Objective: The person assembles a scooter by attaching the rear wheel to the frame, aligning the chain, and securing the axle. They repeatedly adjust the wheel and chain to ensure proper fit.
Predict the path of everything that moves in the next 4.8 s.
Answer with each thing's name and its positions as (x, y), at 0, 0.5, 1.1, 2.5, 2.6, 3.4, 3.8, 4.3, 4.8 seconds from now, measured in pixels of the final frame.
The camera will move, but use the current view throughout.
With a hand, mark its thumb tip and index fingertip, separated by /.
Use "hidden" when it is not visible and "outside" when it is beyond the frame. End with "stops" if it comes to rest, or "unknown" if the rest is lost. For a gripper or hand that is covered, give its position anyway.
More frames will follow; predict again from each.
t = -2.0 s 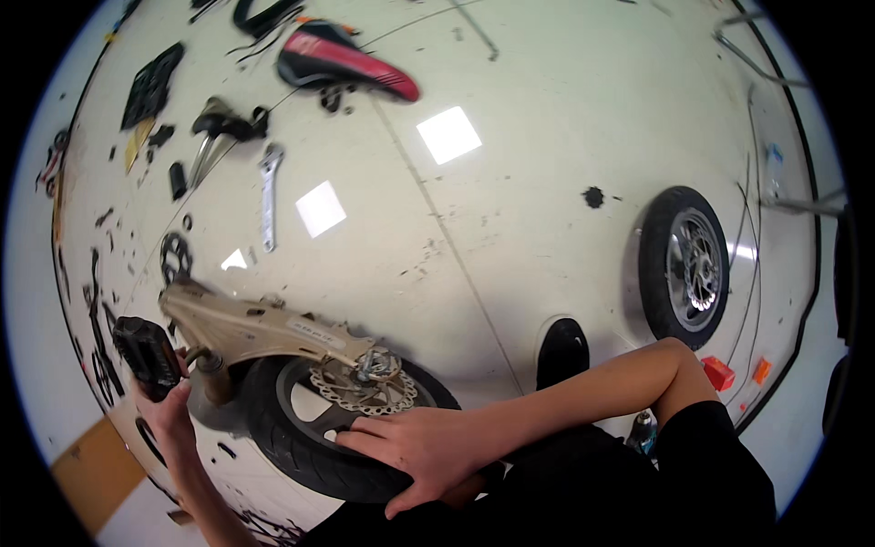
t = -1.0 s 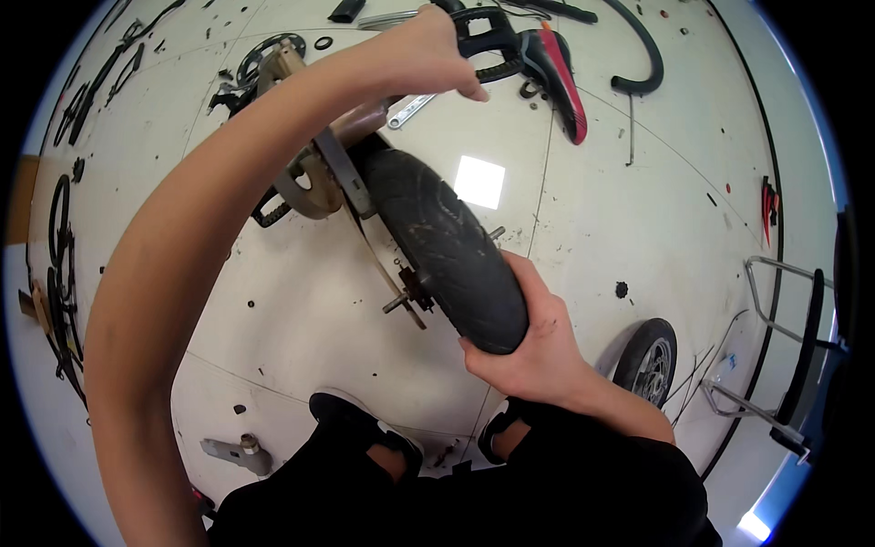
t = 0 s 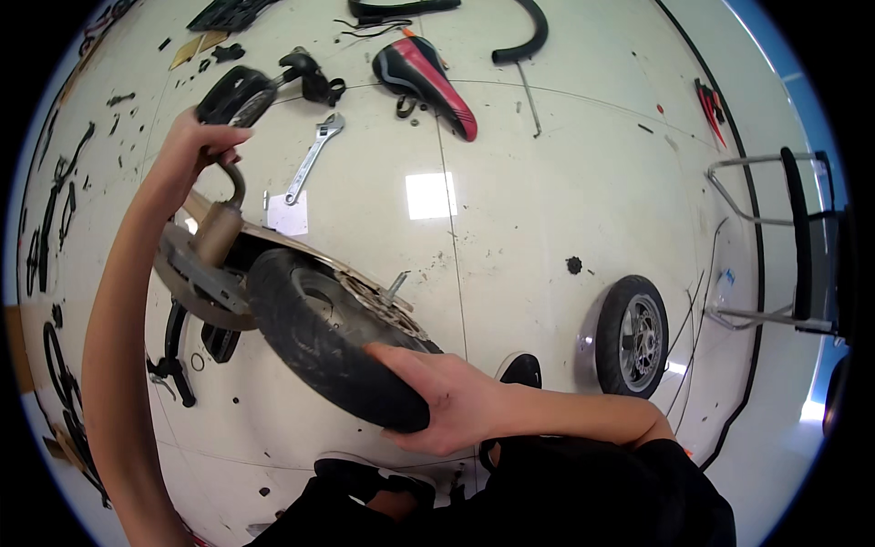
black-tyred rear wheel with sprocket and brake disc: (339, 332) (348, 331) (339, 318) (396, 316) (387, 311) (404, 307) (468, 263) (489, 275) (414, 325)
beige bike frame with crank and pedals: (212, 253) (213, 246) (220, 245) (274, 180) (278, 196) (272, 247) (270, 260) (268, 270) (267, 270)
left hand: (253, 128)/(232, 130) (231, 123)/(224, 133) (228, 130)/(224, 134) (399, 217)/(405, 195) (336, 276)/(337, 265) (360, 349)/(375, 362) (337, 363)/(353, 376) (320, 369)/(337, 379) (325, 372)/(341, 380)
right hand: (396, 429)/(369, 347) (389, 421)/(351, 333) (385, 402)/(352, 304) (459, 327)/(424, 297) (450, 321)/(428, 289) (484, 296)/(486, 281) (562, 261)/(542, 269) (577, 282)/(556, 285) (495, 314)/(489, 295)

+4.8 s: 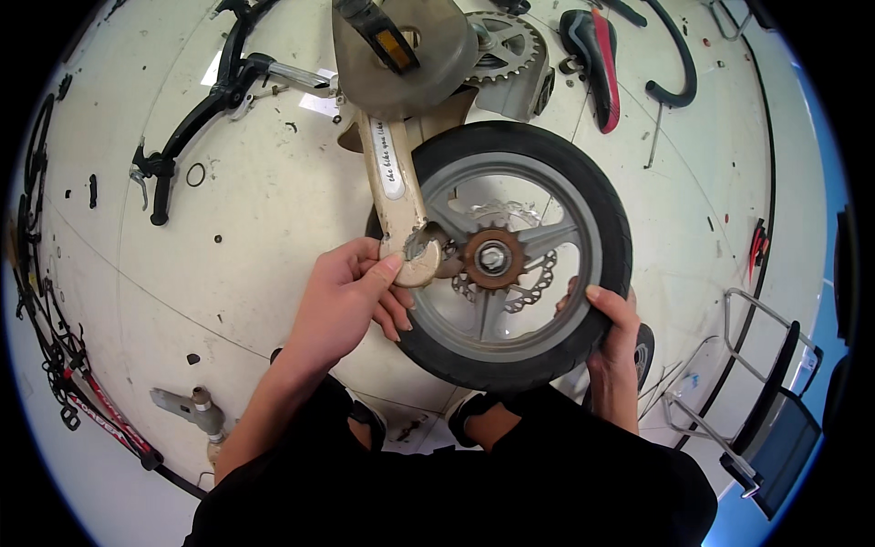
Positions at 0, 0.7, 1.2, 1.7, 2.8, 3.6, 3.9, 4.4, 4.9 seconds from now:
black-tyred rear wheel with sprocket and brake disc: (498, 254) (493, 239) (466, 235) (462, 245) (505, 247) (451, 253) stops
beige bike frame with crank and pedals: (396, 103) (388, 107) (382, 111) (395, 105) (328, 83) (338, 99) (340, 93) (335, 89) (424, 84)
left hand: (394, 254)/(401, 272) (390, 259)/(396, 279) (380, 261)/(391, 279) (341, 265)/(349, 281) (296, 240)/(321, 245) (296, 275)/(317, 272) (314, 282)/(324, 279) (311, 282)/(322, 283) (291, 166)/(299, 184)
right hand: (595, 287)/(582, 268) (598, 256)/(587, 240) (556, 256)/(546, 235) (509, 275)/(516, 241) (538, 293)/(509, 270) (519, 295)/(480, 261) (511, 288)/(477, 263) (495, 263)/(470, 252) (485, 262)/(469, 262)

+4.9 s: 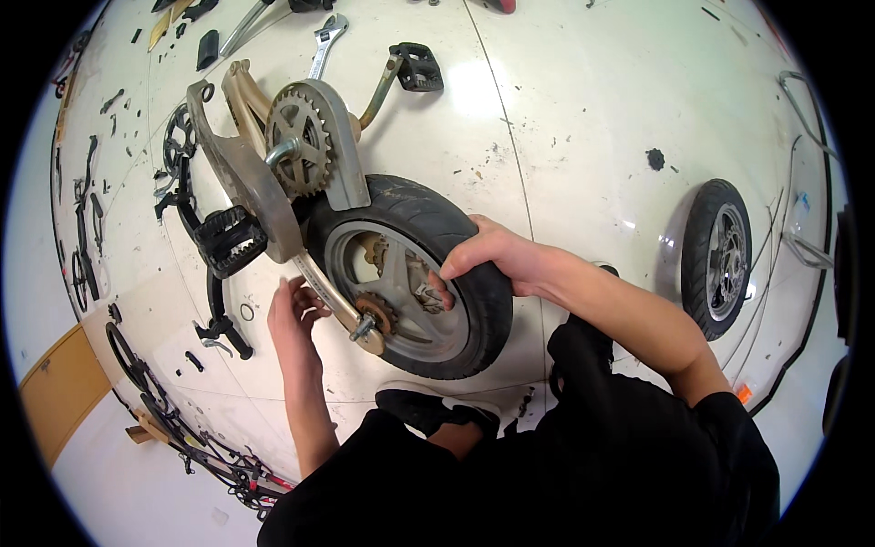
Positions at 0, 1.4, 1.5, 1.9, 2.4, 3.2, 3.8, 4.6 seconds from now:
black-tyred rear wheel with sprocket and brake disc: (405, 280) (409, 317) (420, 311) (411, 318) (352, 318) (321, 374) (278, 391) (265, 395)
beige bike frame with crank and pedals: (271, 191) (294, 166) (301, 160) (268, 176) (233, 185) (215, 318) (212, 308) (210, 301)
left hand: (279, 285)/(299, 286) (456, 242)/(422, 248) (452, 242)/(421, 248) (419, 280)/(383, 270) (311, 325)/(279, 315) (258, 465)/(258, 415) (257, 442)/(255, 395) (304, 437)/(255, 414)
right hand: (442, 271)/(436, 275) (422, 253)/(393, 265) (441, 261)/(419, 270) (416, 326)/(393, 330) (379, 317)/(380, 336) (350, 327)/(369, 296) (371, 279)/(388, 245) (235, 316)/(240, 260)

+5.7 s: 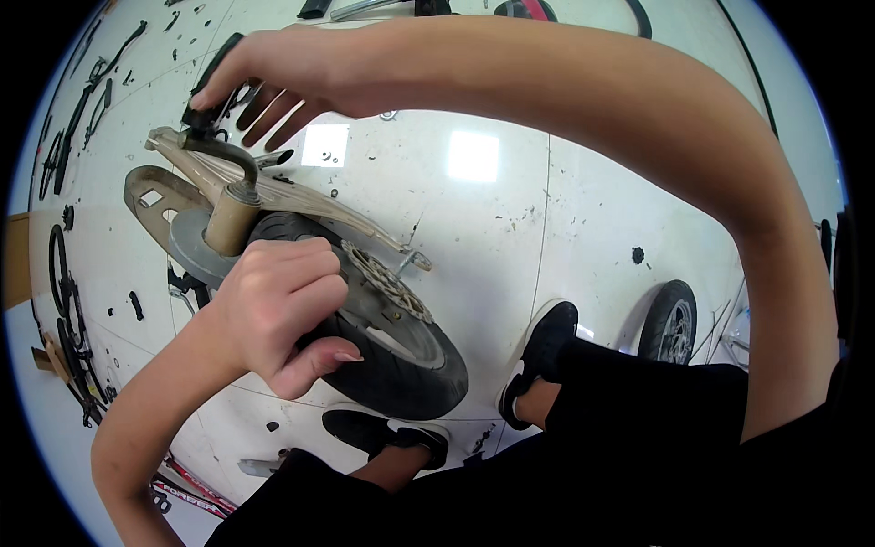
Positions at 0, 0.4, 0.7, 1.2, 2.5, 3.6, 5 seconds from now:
black-tyred rear wheel with sprocket and brake disc: (369, 317) (382, 291) (376, 292) (361, 303) (371, 301) (354, 329) (367, 294)
beige bike frame with crank and pedals: (239, 205) (267, 176) (248, 204) (239, 204) (251, 207) (250, 230) (231, 220)
left hand: (355, 351)/(306, 313) (352, 312)/(293, 282) (366, 341)/(296, 291) (362, 344)/(295, 304) (302, 328)/(279, 312) (288, 375)/(315, 366) (326, 390)/(354, 352)
right hand: (199, 112)/(223, 115) (375, 161)/(394, 177) (399, 221)/(409, 260) (387, 216)/(401, 266) (412, 229)/(419, 261) (393, 272)/(396, 297) (378, 227)/(389, 261)

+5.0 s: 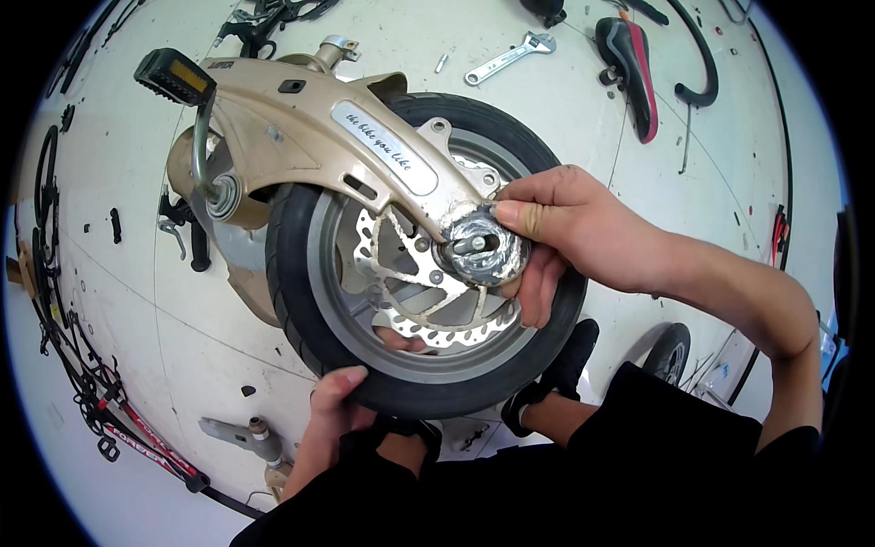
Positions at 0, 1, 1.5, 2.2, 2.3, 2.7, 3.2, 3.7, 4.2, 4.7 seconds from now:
black-tyred rear wheel with sprocket and brake disc: (424, 271) (464, 238) (468, 222) (486, 205) (491, 204) (527, 233) (487, 224) (487, 239) (483, 210) (465, 110)
beige bike frame with crank and pedals: (290, 137) (319, 117) (325, 115) (337, 105) (342, 103) (332, 96) (303, 108) (294, 111) (246, 101) (198, 83)
left hand: (357, 377)/(389, 333) (471, 330)/(466, 297) (499, 317)/(501, 293) (385, 250)/(384, 229) (407, 262)/(356, 208) (518, 254)/(545, 102) (412, 286)/(429, 237) (397, 341)/(428, 241) (338, 358)/(381, 250) (179, 279)/(154, 167)
right hand: (499, 203)/(483, 243) (535, 179)/(521, 191) (524, 137)/(534, 159) (535, 122)/(537, 147) (540, 124)/(543, 149) (535, 125)/(546, 145) (537, 117)/(561, 139) (513, 175)/(561, 158) (649, 137)/(615, 137) (645, 39)/(606, 49)

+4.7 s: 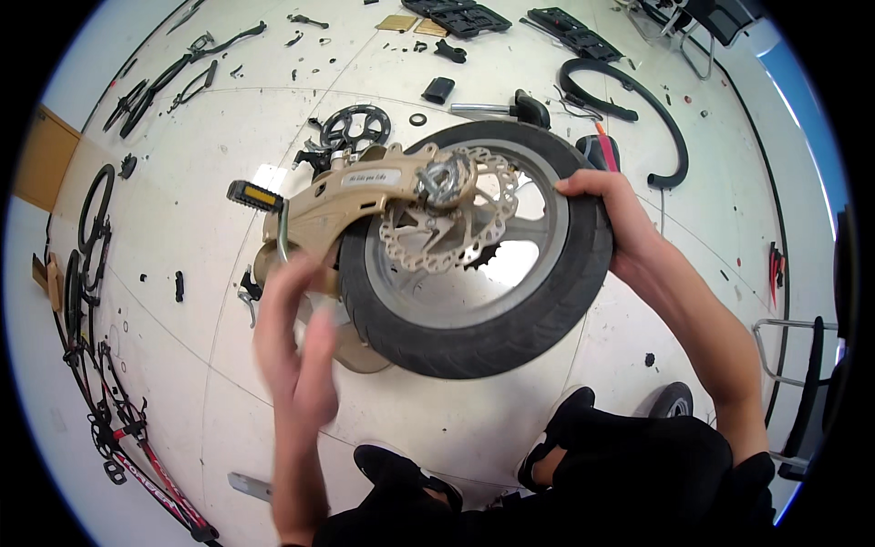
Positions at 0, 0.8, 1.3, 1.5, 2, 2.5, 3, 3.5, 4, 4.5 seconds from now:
black-tyred rear wheel with sprocket and brake disc: (472, 246) (491, 196) (510, 280) (497, 309) (471, 346) (491, 365) (513, 346) (516, 342) (517, 338) (505, 356)
beige bike frame with crank and pedals: (321, 212) (334, 194) (331, 275) (337, 302) (332, 312) (345, 342) (394, 326) (366, 311) (362, 314) (352, 320)
left hand: (332, 315)/(313, 257) (426, 272)/(400, 200) (459, 371)/(459, 352) (454, 395)/(470, 395) (447, 416)/(466, 415) (421, 414)/(428, 397) (416, 445)/(442, 432) (504, 332)/(483, 305) (472, 342)/(438, 309) (485, 340)/(443, 322)
right hand: (565, 185)/(547, 195) (568, 176)/(552, 144) (575, 289)/(554, 236) (552, 342)/(525, 290) (525, 378)/(504, 319) (536, 391)/(522, 354) (552, 382)/(534, 355) (548, 390)/(529, 358) (542, 396)/(528, 369) (542, 418)/(511, 379)

